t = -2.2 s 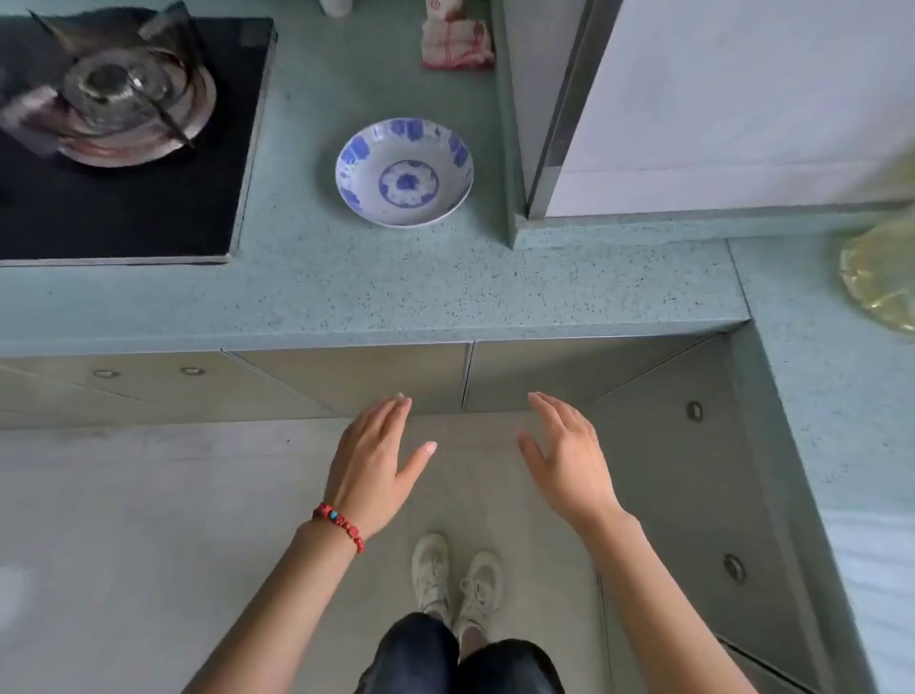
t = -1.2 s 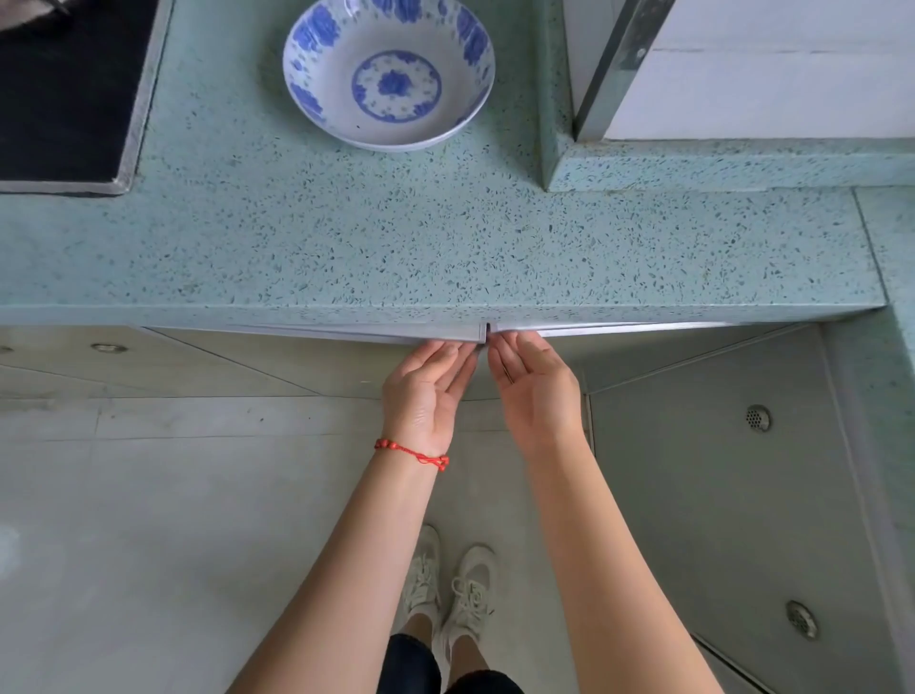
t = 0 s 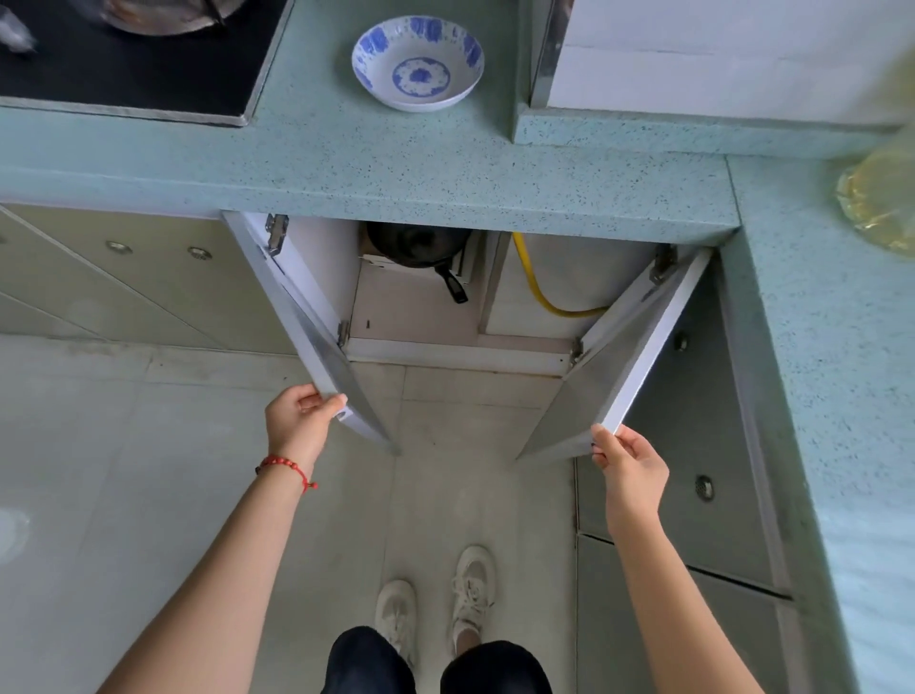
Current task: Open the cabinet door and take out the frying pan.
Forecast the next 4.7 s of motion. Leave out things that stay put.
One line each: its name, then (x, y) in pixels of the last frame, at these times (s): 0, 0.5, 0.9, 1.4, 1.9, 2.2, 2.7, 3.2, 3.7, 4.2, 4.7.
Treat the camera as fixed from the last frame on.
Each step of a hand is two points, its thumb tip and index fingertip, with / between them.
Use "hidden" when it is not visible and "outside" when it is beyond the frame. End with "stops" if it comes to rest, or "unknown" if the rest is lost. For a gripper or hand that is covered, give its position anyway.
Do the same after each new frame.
black frying pan: (420, 246) (420, 246) (420, 246) (420, 246) (420, 246) (420, 246) (420, 246) (413, 279) stops
left-hinged cabinet door: (312, 336) (298, 356) (290, 353) (324, 353) stops
right-hinged cabinet door: (618, 369) (629, 390) (648, 394) stops
left hand: (344, 396)/(335, 387) (259, 434)/(258, 422) (211, 453)/(204, 433) (358, 448)/(341, 408) (397, 376)/(379, 346) (404, 353)/(389, 329) (428, 325)/(417, 306) (441, 311)/(432, 293) (442, 297)/(433, 288) (446, 301)/(444, 301) (441, 299)/(444, 297)
right hand: (594, 427)/(598, 431) (662, 467)/(666, 468) (604, 504)/(606, 500) (460, 437)/(480, 403) (472, 360)/(487, 340) (467, 342)/(481, 328) (461, 321)/(471, 309) (453, 284)/(457, 280) (449, 309)/(450, 309) (439, 320)/(438, 317) (436, 317)/(435, 311)

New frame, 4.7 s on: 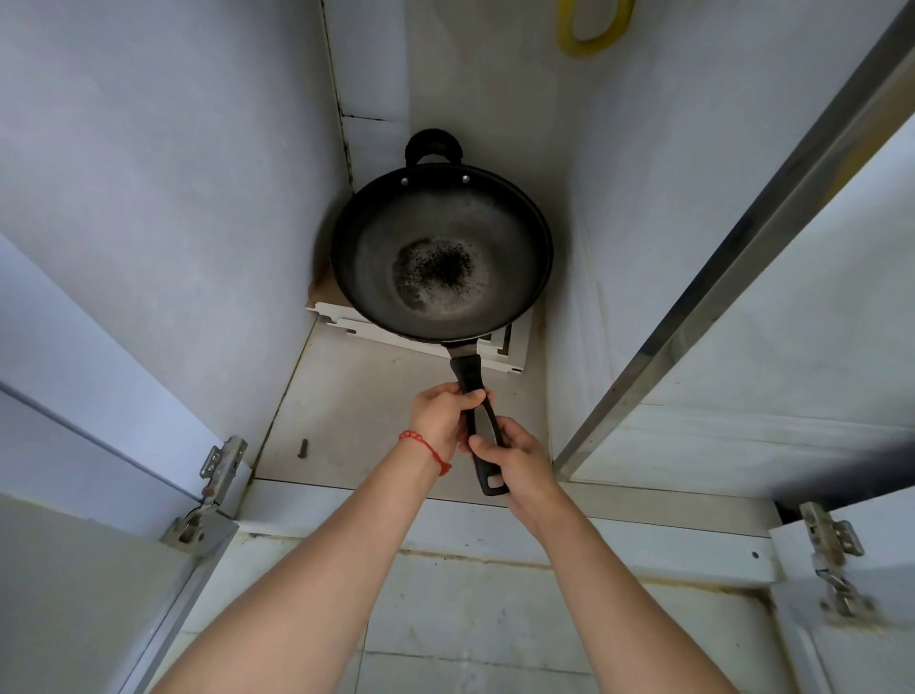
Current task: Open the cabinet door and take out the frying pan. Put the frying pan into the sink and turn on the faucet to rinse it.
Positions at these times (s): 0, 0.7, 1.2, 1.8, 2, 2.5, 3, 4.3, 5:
black frying pan: (442, 255) (431, 2) hidden hidden hidden hidden hidden hidden hidden
left hand: (480, 395)/(487, 390) (479, 444)/(489, 433) outside unknown
right hand: (467, 440)/(466, 423) (454, 531)/(457, 504) unknown

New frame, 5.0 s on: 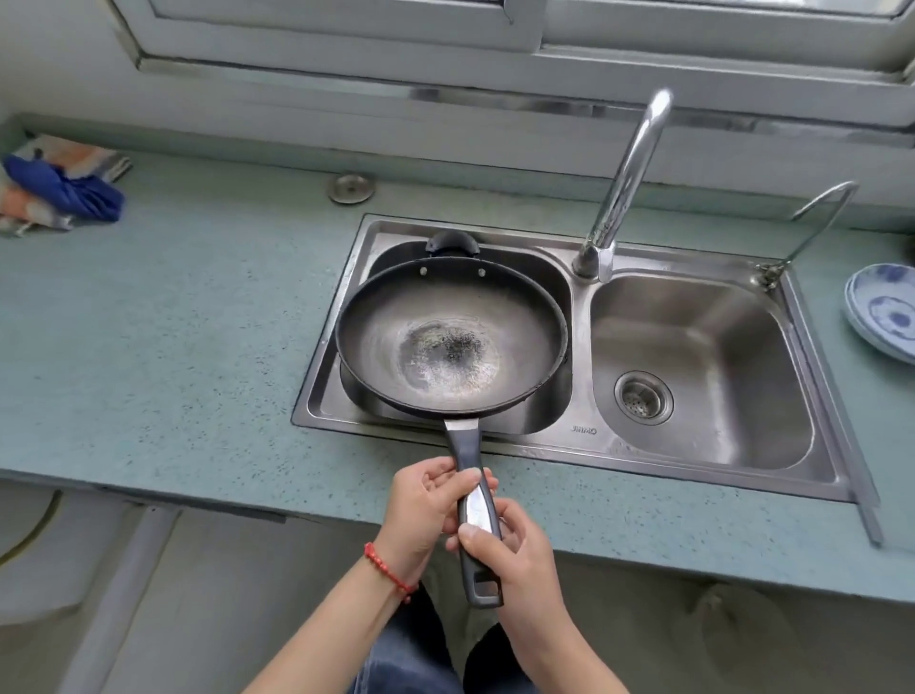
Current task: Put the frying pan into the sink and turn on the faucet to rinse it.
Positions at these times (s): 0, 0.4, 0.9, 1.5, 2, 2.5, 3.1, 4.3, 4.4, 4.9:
black frying pan: (452, 338) (469, 357) (469, 352) (453, 352) (467, 351) (485, 348) (492, 343) (458, 348) stops
chrome faucet lever: (605, 263) (605, 263) (605, 263) (605, 263) (605, 263) (608, 253) (621, 250) stops
left hand: (477, 473)/(480, 479) (490, 491)/(490, 499) (482, 469)/(489, 476) (477, 449)/(471, 447) (479, 455)/(477, 449) (470, 460)/(483, 459) (483, 454)/(481, 455) (478, 435)/(482, 455) (478, 433)/(478, 456) (486, 451)/(491, 474)
right hand: (459, 536)/(456, 512) (473, 555)/(470, 531) (457, 516)/(462, 501) (457, 465)/(456, 477) (545, 392)/(542, 386) (598, 274)/(592, 283) (625, 272)/(624, 270) (457, 445)/(459, 472) (452, 446)/(448, 461) (455, 467)/(452, 482)

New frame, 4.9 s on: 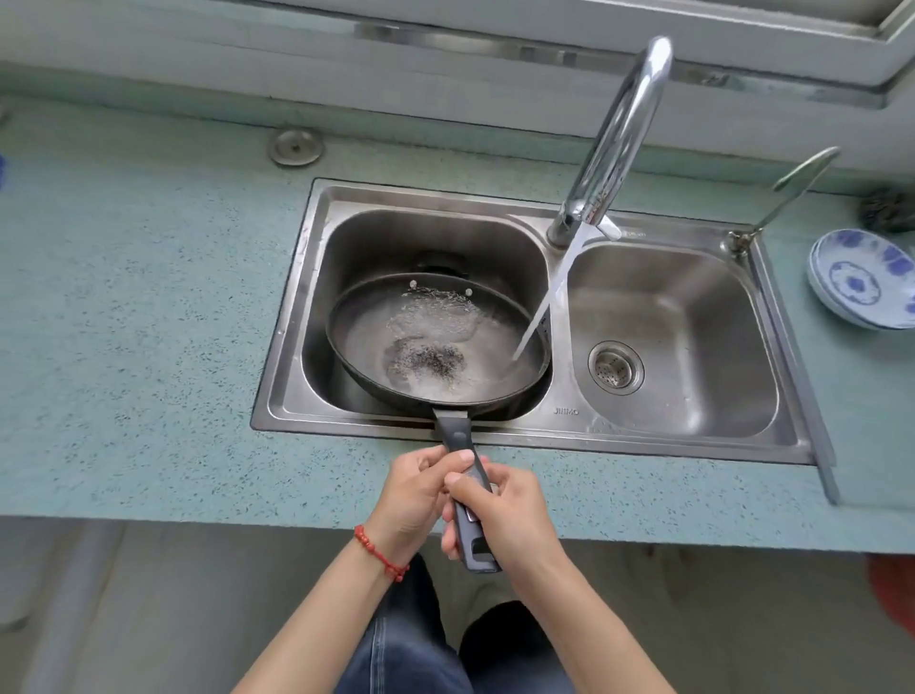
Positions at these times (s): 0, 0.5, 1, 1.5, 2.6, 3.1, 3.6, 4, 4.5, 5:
black frying pan: (437, 343) (459, 328) (465, 329) (457, 303) (389, 257) (427, 266) (454, 312) (472, 345) (523, 347) (537, 343)
left hand: (479, 455)/(482, 474) (514, 514)/(517, 499) (521, 504)/(517, 492) (524, 501)/(518, 494) (508, 474)/(502, 472) (499, 480)/(500, 469) (496, 479)/(490, 475) (505, 476)/(501, 476) (540, 477)/(536, 475) (539, 463)/(544, 462)
right hand: (447, 476)/(446, 496) (480, 551)/(481, 550) (488, 571)/(493, 565) (497, 553)/(488, 544) (497, 539)/(495, 519) (487, 551)/(483, 526) (487, 560)/(483, 575) (489, 560)/(486, 574) (521, 552)/(519, 566) (529, 539)/(526, 549)

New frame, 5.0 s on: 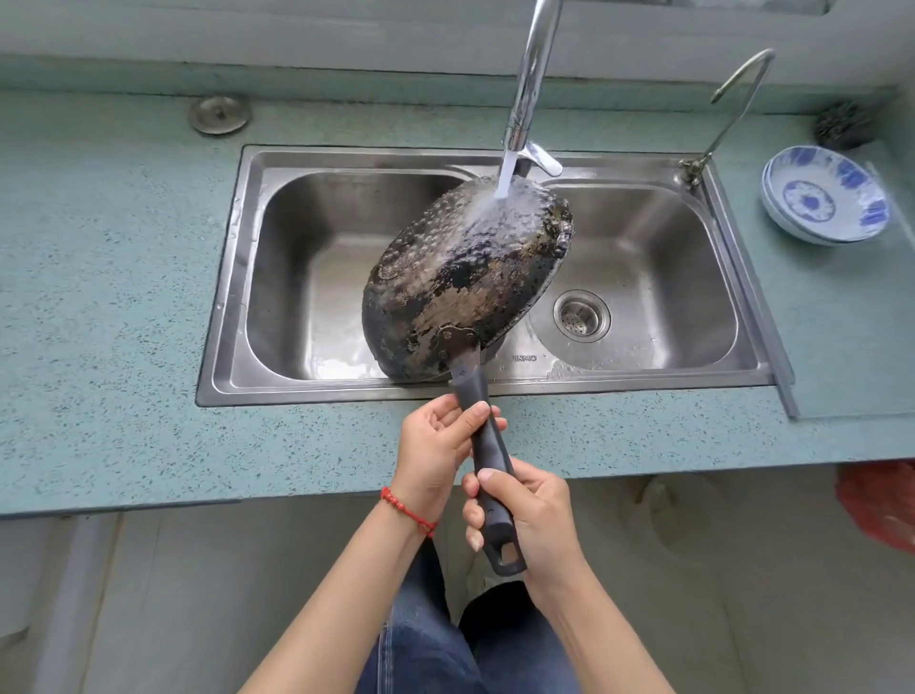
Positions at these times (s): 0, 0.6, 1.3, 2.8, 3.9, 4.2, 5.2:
black frying pan: (466, 279) (441, 274) (418, 271) (413, 284) (349, 274) (293, 248) (317, 183)
left hand: (485, 404)/(490, 402) (475, 394)/(486, 395) (465, 401)/(469, 398) (464, 413)/(469, 410) (447, 409)/(475, 387) (429, 397)/(448, 387) (404, 380)/(431, 377)
right hand: (471, 475)/(466, 485) (466, 461)/(456, 463) (455, 457)/(450, 476) (454, 474)/(446, 481) (453, 480)/(440, 476) (426, 491)/(430, 487) (399, 479)/(394, 471)

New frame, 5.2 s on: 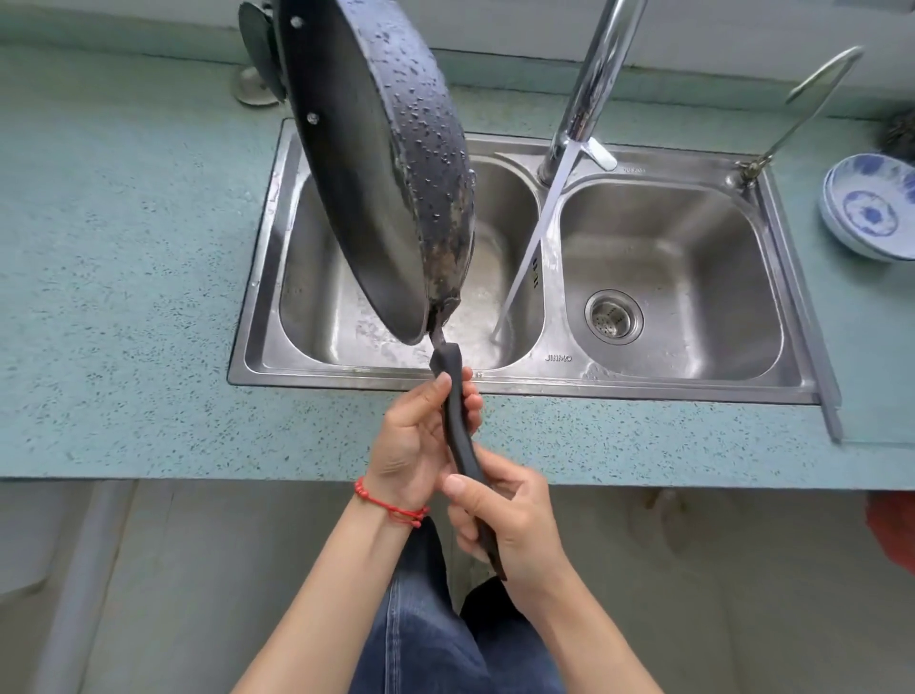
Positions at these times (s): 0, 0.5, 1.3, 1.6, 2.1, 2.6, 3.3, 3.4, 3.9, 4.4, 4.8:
black frying pan: (379, 165) (351, 173) (411, 259) (424, 297) (434, 296) (421, 281) (432, 281) (440, 276) stops
left hand: (450, 376)/(476, 375) (456, 379)/(463, 385) (478, 416)/(484, 425) (481, 439)/(489, 450) (463, 403)/(478, 425) (453, 379)/(465, 399) (452, 394)/(459, 387) (463, 398)/(465, 387) (452, 397)/(457, 393) (452, 398)/(454, 392) (462, 394)/(450, 390)
right hand: (442, 479)/(438, 471) (459, 461)/(443, 472) (474, 491)/(462, 505) (475, 511)/(463, 541) (452, 454)/(434, 486) (438, 418)/(430, 445) (495, 357)/(488, 368) (536, 327)/(525, 331) (604, 160)/(592, 172) (584, 178)/(580, 189) (569, 191)/(562, 207)

